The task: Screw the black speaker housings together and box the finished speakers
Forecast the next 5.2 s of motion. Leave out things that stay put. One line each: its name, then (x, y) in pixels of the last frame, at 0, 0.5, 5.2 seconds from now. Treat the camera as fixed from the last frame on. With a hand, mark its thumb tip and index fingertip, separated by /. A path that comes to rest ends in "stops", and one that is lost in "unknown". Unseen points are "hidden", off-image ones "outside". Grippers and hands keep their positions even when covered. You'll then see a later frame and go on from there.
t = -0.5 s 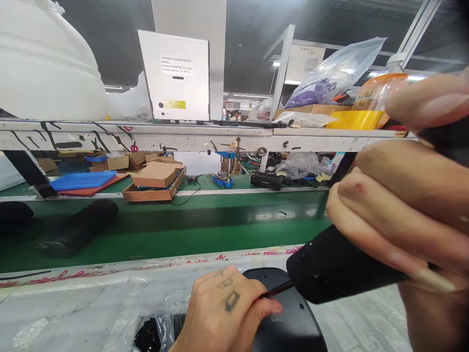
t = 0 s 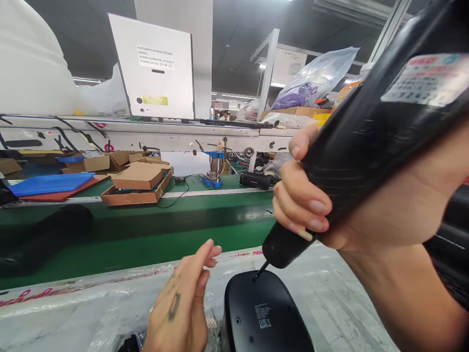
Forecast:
black speaker housing cover: (264, 315) (264, 315) (270, 331)
black electric screwdriver: (374, 132) (307, 150) hidden
right hand: (465, 87)/(316, 162) (339, 82)/(268, 182) unknown

